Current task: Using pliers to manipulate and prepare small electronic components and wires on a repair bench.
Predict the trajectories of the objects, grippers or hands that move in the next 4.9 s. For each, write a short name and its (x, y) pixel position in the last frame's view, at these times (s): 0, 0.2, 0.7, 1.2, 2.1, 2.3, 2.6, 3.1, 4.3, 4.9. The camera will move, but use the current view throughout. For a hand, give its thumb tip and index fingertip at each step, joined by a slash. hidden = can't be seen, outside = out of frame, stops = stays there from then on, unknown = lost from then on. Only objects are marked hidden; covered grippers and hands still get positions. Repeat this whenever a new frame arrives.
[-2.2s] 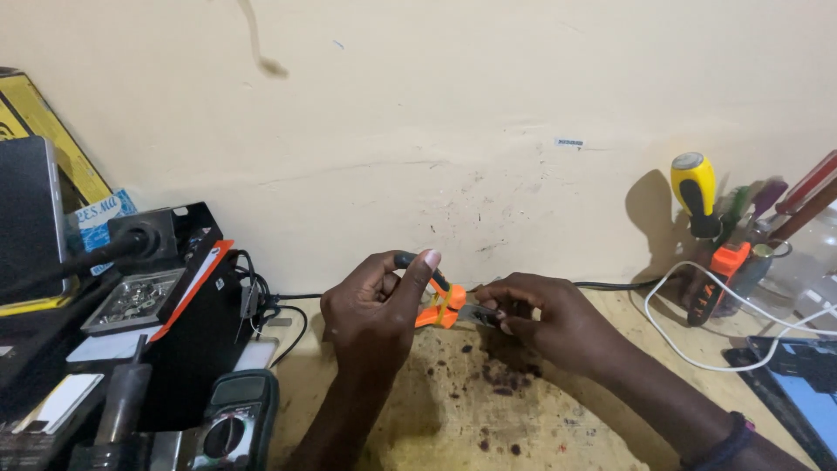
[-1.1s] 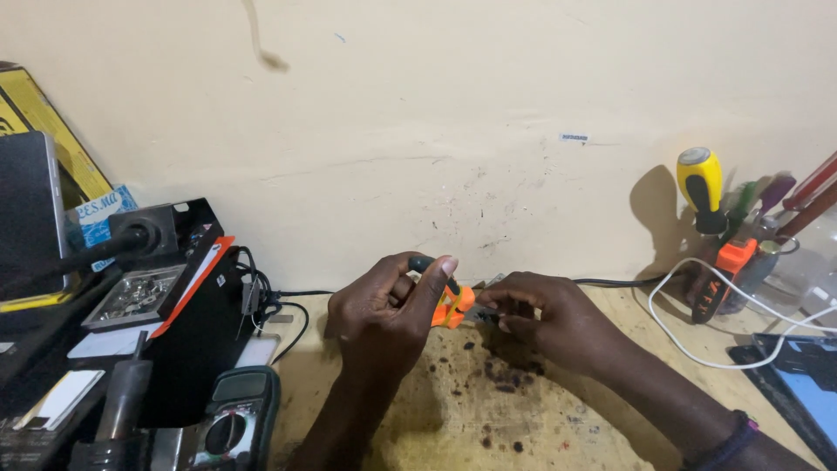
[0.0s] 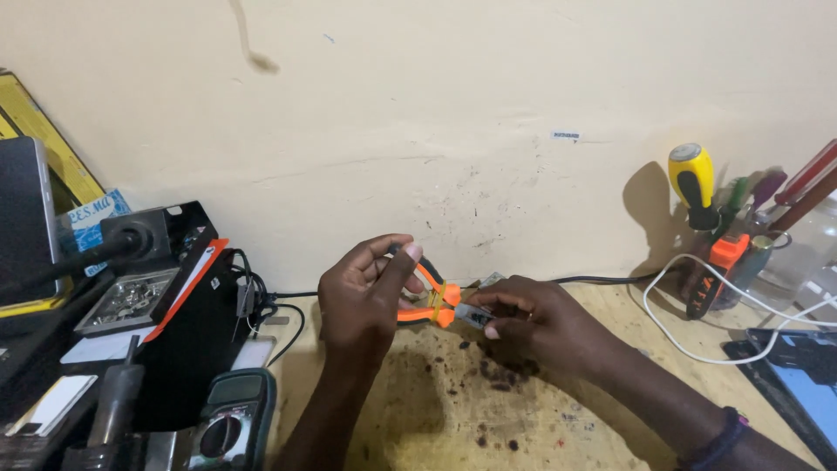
orange and black needle-nose pliers: (446, 305) (449, 308) (442, 303) (439, 303) (427, 300) (426, 297) (432, 298) (436, 296) (445, 310) (457, 302)
yellow rubber band: (437, 304) (441, 308) (435, 302) (432, 301) (420, 298) (419, 295) (423, 296) (428, 294) (447, 298) (457, 288)
left hand: (415, 247)/(413, 243) (426, 252)/(427, 250) (421, 247)/(424, 284) (416, 245)/(427, 272) (393, 242)/(411, 276) (389, 239)/(411, 272) (392, 239)/(415, 269) (398, 238)/(418, 266) (433, 250)/(433, 246) (478, 312)/(471, 272)
right hand: (485, 339)/(469, 306) (482, 342)/(467, 310) (484, 333)/(464, 310) (476, 333)/(465, 311) (490, 300)/(466, 307) (489, 293)/(465, 303) (468, 332)/(457, 308) (470, 321)/(462, 307) (458, 301)/(452, 312) (480, 295)/(469, 281)

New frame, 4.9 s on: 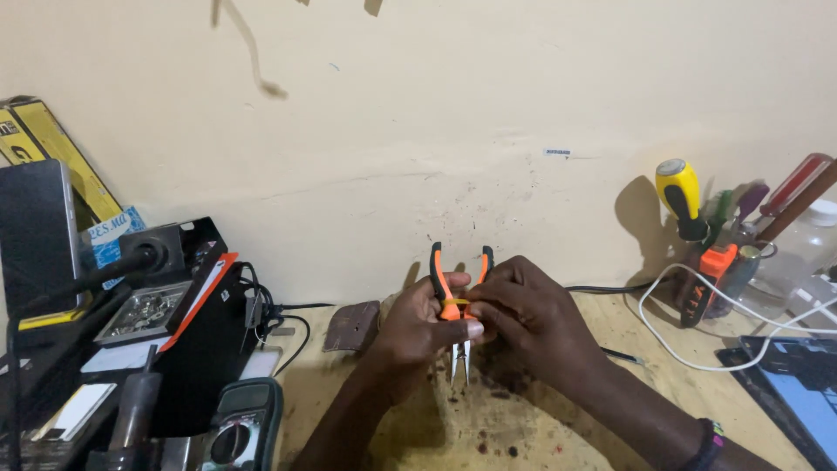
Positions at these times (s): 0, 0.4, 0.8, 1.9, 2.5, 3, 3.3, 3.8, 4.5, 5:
orange and black needle-nose pliers: (458, 314) (455, 316) (456, 320) (439, 313) (436, 312) (428, 314) (445, 320) (466, 347) (426, 291) (451, 314)
yellow rubber band: (458, 301) (457, 310) (457, 316) (437, 304) (435, 303) (441, 309) (459, 306) (476, 329) (456, 276) (464, 274)
left hand: (478, 324)/(471, 285) (484, 326)/(477, 310) (475, 331)/(461, 313) (463, 326)/(454, 280) (458, 322)/(460, 290) (448, 326)/(434, 301) (461, 331)/(446, 307) (475, 355)/(480, 330) (434, 290)/(443, 278) (455, 316)/(458, 299)
right hand: (480, 308)/(469, 294) (479, 305)/(477, 312) (481, 311)/(493, 307) (453, 306)/(447, 301) (450, 304)/(447, 299) (465, 338)/(485, 348) (485, 285)/(500, 302) (499, 268)/(496, 284) (499, 275)/(497, 287) (488, 257)/(514, 267)

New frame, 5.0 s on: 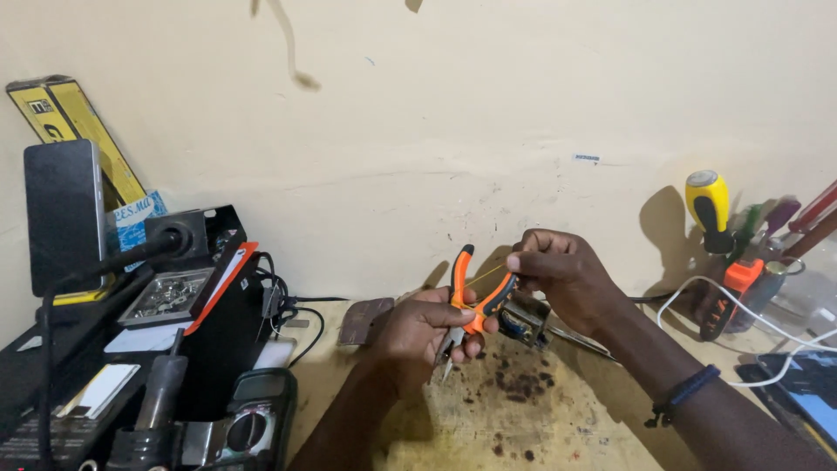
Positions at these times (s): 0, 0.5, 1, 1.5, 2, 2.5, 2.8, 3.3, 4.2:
orange and black needle-nose pliers: (467, 315) (489, 341) (470, 319) (457, 303) (480, 343) (471, 322) (453, 314) (450, 311) (483, 344)
yellow rubber band: (483, 276) (508, 301) (490, 276) (496, 273) (502, 281) (493, 290) (463, 298) (461, 304) (507, 298)
left hand: (471, 317)/(473, 301) (495, 344)/(515, 331) (469, 325)/(487, 306) (457, 303)/(478, 295) (486, 345)/(499, 334) (476, 327)/(482, 315) (470, 318)/(473, 305) (466, 313)/(467, 297) (492, 350)/(504, 340)
right hand: (508, 260)/(534, 272) (499, 253)/(523, 276) (530, 256)/(536, 263) (532, 261)/(540, 268) (521, 242)/(530, 260) (524, 262)/(527, 274) (475, 301)/(505, 301) (476, 309)/(475, 276) (500, 259)/(490, 262)

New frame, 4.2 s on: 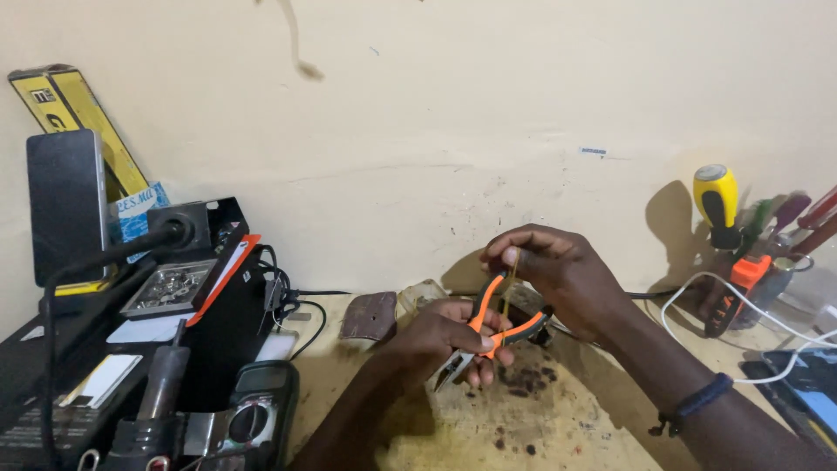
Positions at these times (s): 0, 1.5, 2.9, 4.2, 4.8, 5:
orange and black needle-nose pliers: (484, 338) (414, 271) (429, 274) (422, 268) (426, 274) (429, 273)
yellow rubber band: (509, 290) (520, 381) (559, 425) stops
left hand: (493, 343)/(506, 333) (427, 269)/(416, 238) (426, 262)/(413, 239) (424, 255)/(420, 251) (421, 252)/(426, 257) (423, 254)/(429, 258)
right hand: (502, 252)/(492, 255) (541, 355)/(536, 364) (494, 308)/(495, 295) (466, 396)/(474, 400) (468, 391)/(466, 401) (466, 389)/(463, 400)

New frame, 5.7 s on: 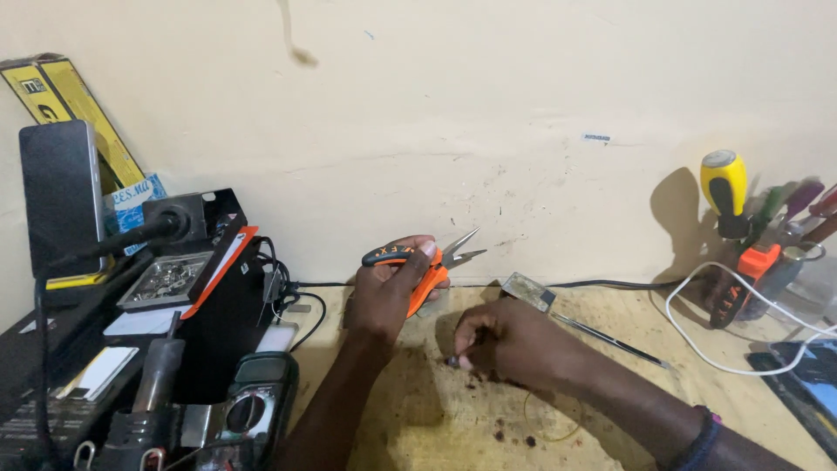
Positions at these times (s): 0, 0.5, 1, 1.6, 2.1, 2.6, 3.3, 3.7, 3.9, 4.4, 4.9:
orange and black needle-nose pliers: (433, 266) (451, 271) (456, 270) (443, 265) (432, 260) (451, 269) (462, 275) (469, 275) stops
small blue circuit board: (451, 361) (493, 259) (494, 254) hidden hidden (493, 255) (500, 255) (504, 248) stops
left hand: (431, 245)/(433, 245) (453, 254)/(454, 248) (457, 258)/(457, 246) (446, 252)/(444, 237) (436, 250)/(426, 236) (448, 251)/(448, 240) (443, 260)/(460, 248) (458, 263)/(468, 251) stops
right hand: (469, 365)/(463, 361) (507, 263)/(508, 253) (501, 264)/(506, 254) (507, 291)/(489, 246) (500, 302)/(483, 284) (500, 269)/(513, 259) (501, 270)/(512, 262) (506, 268)/(516, 260) (508, 266)/(520, 258) (510, 264)/(519, 253) (511, 263)/(516, 246)

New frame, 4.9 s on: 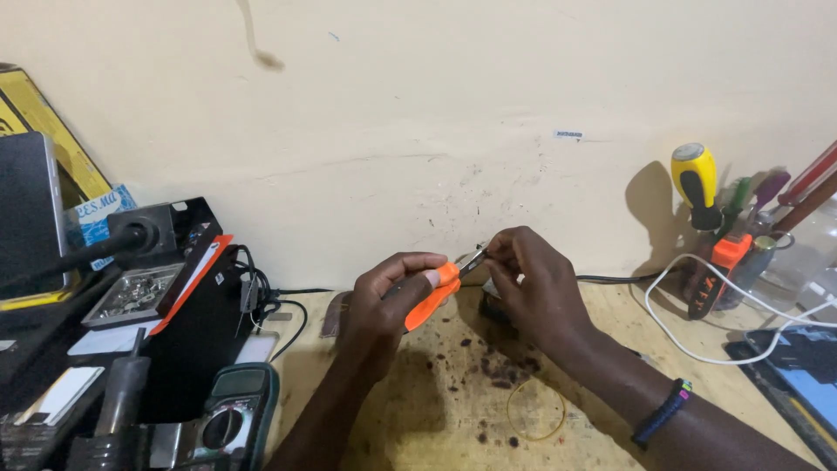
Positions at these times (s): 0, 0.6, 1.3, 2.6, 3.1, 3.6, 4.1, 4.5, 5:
orange and black needle-nose pliers: (446, 279) (429, 271) (414, 264) (426, 263) (430, 263) (430, 262) (430, 262) (428, 312) (438, 351)
small blue circuit board: (480, 249) hidden hidden (483, 241) (481, 236) (478, 238) (478, 239) (483, 243) (473, 303)
left hand: (432, 269)/(444, 257) (410, 263)/(423, 251) (398, 257)/(412, 245) (402, 263)/(419, 251) (404, 261)/(423, 251) (402, 259)/(420, 249) (402, 259)/(419, 249) (421, 285)/(430, 290) (434, 326)/(429, 329)
right hand: (489, 265)/(493, 247) (500, 265)/(496, 257) (484, 296)/(487, 291) (495, 249)/(491, 242) (489, 248)/(492, 250) (491, 250)/(487, 250) (491, 248)/(488, 250) (495, 249)/(498, 253) (490, 298)/(485, 302)

